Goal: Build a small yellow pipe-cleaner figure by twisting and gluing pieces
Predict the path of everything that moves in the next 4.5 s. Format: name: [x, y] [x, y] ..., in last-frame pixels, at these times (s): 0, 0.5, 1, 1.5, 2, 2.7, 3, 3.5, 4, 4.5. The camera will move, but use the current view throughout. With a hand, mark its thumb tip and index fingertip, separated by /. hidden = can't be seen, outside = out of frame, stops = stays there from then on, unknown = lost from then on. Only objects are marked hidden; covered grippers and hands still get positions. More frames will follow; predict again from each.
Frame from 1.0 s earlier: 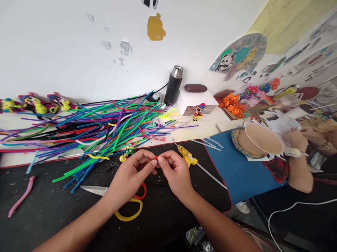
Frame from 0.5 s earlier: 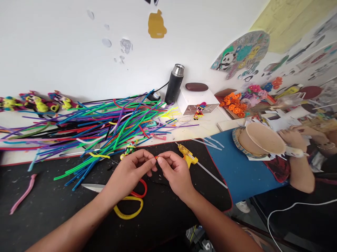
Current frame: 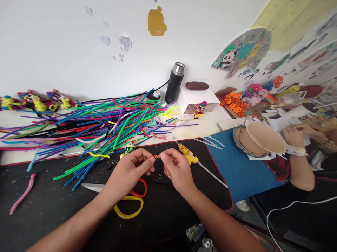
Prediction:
small red and yellow pipe-cleaner piece: [156, 156] [156, 158] [157, 158] [156, 160] [156, 159] [156, 158] [140, 147] [144, 153] [149, 157] [148, 156]
left hand: [158, 157]/[154, 164] [159, 159]/[154, 166] [159, 160]/[156, 165] [159, 160]/[155, 165] [158, 159]/[154, 165] [157, 157]/[153, 163] [143, 146]/[140, 155] [146, 151]/[142, 158] [150, 156]/[148, 163] [150, 154]/[146, 161]
right hand: [161, 153]/[160, 159] [158, 155]/[159, 161] [159, 155]/[159, 162] [158, 157]/[159, 163] [158, 157]/[157, 161] [170, 146]/[169, 153] [186, 141]/[190, 152] [151, 154]/[154, 160] [151, 150]/[153, 161] [149, 155]/[153, 165]

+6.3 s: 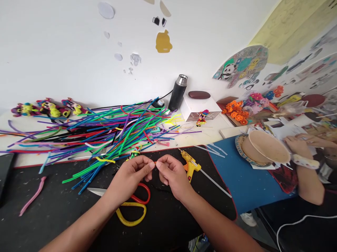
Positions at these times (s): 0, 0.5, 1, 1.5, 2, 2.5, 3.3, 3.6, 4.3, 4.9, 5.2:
left hand: [160, 165]/[154, 171] [156, 160]/[153, 169] [158, 170]/[154, 171] [155, 162]/[152, 166] [155, 161]/[153, 165] [156, 164]/[153, 169] [154, 162]/[155, 162] [156, 166]/[156, 164] [155, 165]/[153, 163] [154, 169]/[154, 164] [153, 168]/[151, 166]
right hand: [157, 161]/[159, 166] [157, 161]/[160, 166] [155, 164]/[158, 168] [155, 164]/[156, 167] [154, 165]/[157, 170] [152, 168]/[156, 172] stops

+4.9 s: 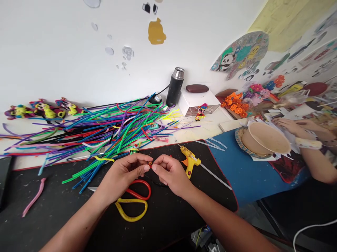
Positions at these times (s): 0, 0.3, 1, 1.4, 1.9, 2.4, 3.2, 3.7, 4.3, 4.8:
left hand: [152, 166]/[153, 160] [152, 165]/[150, 163] [151, 164]/[147, 166] [152, 164]/[150, 162] [152, 162]/[150, 166] [151, 162]/[148, 168] [152, 166]/[149, 172] stops

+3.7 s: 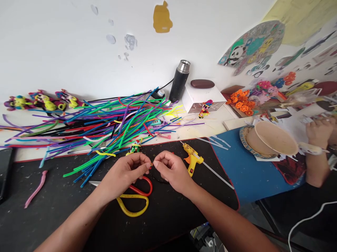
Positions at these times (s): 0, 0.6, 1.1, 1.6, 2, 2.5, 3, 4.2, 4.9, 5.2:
small red and yellow pipe-cleaner piece: [152, 165] [151, 165] [152, 165] [151, 165] [152, 164] [154, 163] [154, 163] [166, 149] stops
left hand: [153, 163]/[150, 168] [153, 163]/[150, 168] [153, 165]/[151, 169] [154, 164]/[150, 168] [155, 162]/[151, 167] [155, 159]/[152, 165] [156, 161]/[152, 166] [156, 168]/[154, 168] [154, 171]/[154, 173] [150, 162]/[149, 163]
right hand: [153, 162]/[156, 164] [153, 163]/[155, 165] [153, 165]/[156, 167] [166, 152]/[168, 157] [156, 163]/[161, 170] [151, 166]/[154, 170] [155, 164]/[157, 168] [170, 148]/[170, 150] [174, 149]/[174, 150] [173, 155]/[173, 153]

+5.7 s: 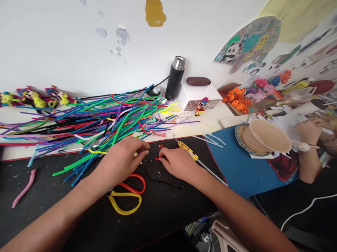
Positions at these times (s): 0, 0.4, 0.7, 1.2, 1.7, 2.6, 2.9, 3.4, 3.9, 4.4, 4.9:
yellow hot glue gun: [188, 150] [188, 150] [188, 150] [188, 150] [188, 150] [185, 152] [184, 152] [181, 148] [180, 148] [174, 145] [160, 145]
small red pipe-cleaner piece: [157, 159] [158, 157] [158, 158] [151, 161] [143, 165] [146, 172] [148, 177] [149, 180] [150, 183] [171, 162] [159, 170]
left hand: [148, 151]/[148, 151] [154, 157]/[155, 159] [155, 158]/[154, 161] [148, 162]/[149, 165] [142, 165]/[142, 169] [146, 172]/[143, 176] [147, 176]/[146, 181] [147, 179]/[146, 186] [151, 181]/[148, 189] [174, 161]/[171, 165] [162, 170]/[160, 177]
right hand: [161, 158]/[161, 156] [161, 158]/[161, 155] [160, 158]/[161, 157] [153, 161]/[152, 162] [147, 165]/[146, 166] [182, 164]/[188, 167] [180, 163]/[185, 164] [177, 160]/[183, 158] [180, 157]/[183, 160] [173, 157]/[180, 161] [161, 155]/[166, 157]

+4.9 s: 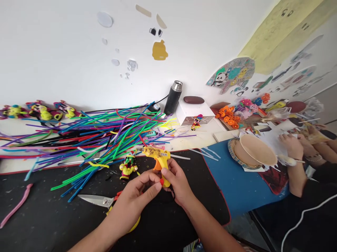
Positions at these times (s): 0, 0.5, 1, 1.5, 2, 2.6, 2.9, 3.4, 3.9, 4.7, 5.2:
yellow hot glue gun: [160, 158] [153, 162] [163, 158] [167, 155] [166, 150] [164, 158] [163, 160] [161, 162] stops
small red pipe-cleaner piece: [162, 181] [153, 190] [157, 196] [133, 187] [134, 152] stops
left hand: [164, 182]/[161, 190] [156, 191]/[153, 199] [159, 193]/[157, 202] [132, 186]/[135, 193] [135, 153]/[135, 160] [134, 154]/[133, 159] [132, 155]/[132, 158] stops
right hand: [162, 168]/[165, 170] [158, 170]/[160, 169] [165, 168]/[153, 168] [167, 164]/[156, 167] [167, 153]/[156, 160] [158, 161]/[154, 174] [156, 164]/[158, 184] [152, 166]/[157, 186] stops

